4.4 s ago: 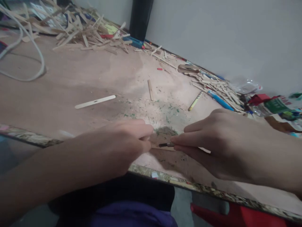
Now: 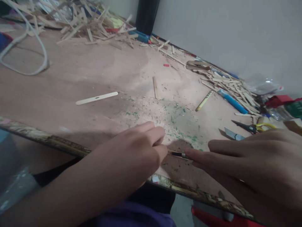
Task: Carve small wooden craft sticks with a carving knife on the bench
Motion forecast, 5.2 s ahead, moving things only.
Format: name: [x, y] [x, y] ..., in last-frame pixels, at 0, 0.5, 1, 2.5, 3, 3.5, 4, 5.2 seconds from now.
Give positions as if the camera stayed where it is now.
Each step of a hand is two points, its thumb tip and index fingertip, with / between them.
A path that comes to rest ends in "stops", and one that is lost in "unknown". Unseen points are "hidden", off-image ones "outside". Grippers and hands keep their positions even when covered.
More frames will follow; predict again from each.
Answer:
small carving knife: [183, 155] [182, 155] hidden [178, 153] [182, 154] [182, 154] [178, 147] hidden
flat wooden craft stick: [175, 156] [173, 156] [172, 156] [173, 155] [173, 153] [170, 151] [171, 151] [167, 150]
left hand: [136, 154]/[155, 167] [142, 154]/[158, 166] [149, 148]/[152, 169] [138, 150]/[147, 171] [138, 155]/[154, 168] [135, 152]/[153, 162] [136, 150]/[152, 160] [139, 149]/[149, 163]
right hand: [195, 166]/[190, 160] [207, 157]/[197, 164] unknown

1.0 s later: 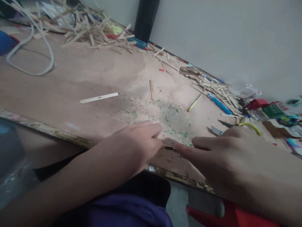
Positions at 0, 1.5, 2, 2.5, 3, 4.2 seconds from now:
left hand: [147, 142]/[149, 160] [136, 144]/[145, 161] [136, 149]/[151, 160] [134, 146]/[150, 155] [135, 144]/[149, 153] [137, 143]/[146, 155]

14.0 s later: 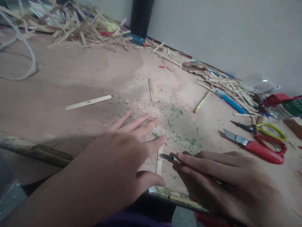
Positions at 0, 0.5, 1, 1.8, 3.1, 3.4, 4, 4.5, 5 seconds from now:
small carving knife: [175, 160] [173, 160] [173, 166] [168, 162] [170, 163] [171, 162] [170, 161] [172, 161] [170, 158]
flat wooden craft stick: [159, 161] [162, 163] [162, 158] [158, 158] [158, 158] [158, 158] [158, 157] [157, 156] [148, 145]
left hand: [163, 175]/[163, 142] [130, 145]/[151, 157] [122, 157]/[144, 171] [123, 159]/[143, 175] [120, 161]/[141, 174] [119, 160]/[139, 177] [118, 161]/[141, 175] [119, 161]/[143, 172] [140, 153]/[155, 135]
right hand: [189, 164]/[171, 162] [193, 167]/[172, 165] [194, 171]/[169, 167] [182, 167]/[164, 161] [182, 170]/[165, 164] [183, 171]/[165, 162] [188, 168]/[168, 164] [188, 170]/[171, 164] [184, 166]/[166, 159]

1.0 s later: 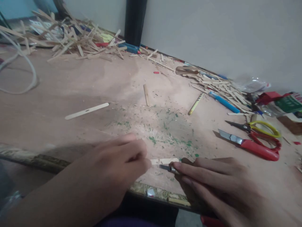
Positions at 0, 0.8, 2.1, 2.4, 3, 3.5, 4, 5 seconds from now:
small carving knife: [171, 168] [166, 165] [168, 166] [169, 165] [168, 163] [169, 164] [168, 161] [161, 159]
flat wooden craft stick: [160, 161] [156, 161] [156, 161] [156, 161] [156, 161] [156, 160] [146, 149] [149, 156]
left hand: [121, 162]/[143, 175] [122, 164]/[143, 179] [120, 166]/[141, 178] [119, 165]/[139, 181] [118, 166]/[140, 179] [119, 166]/[143, 176] [139, 157]/[152, 139] [148, 171]/[153, 143]
right hand: [191, 173]/[168, 169] [179, 169]/[162, 164] [180, 172]/[163, 167] [181, 173]/[164, 165] [184, 169]/[166, 167] [184, 172]/[169, 167] [181, 168]/[164, 162] [172, 163]/[160, 171]

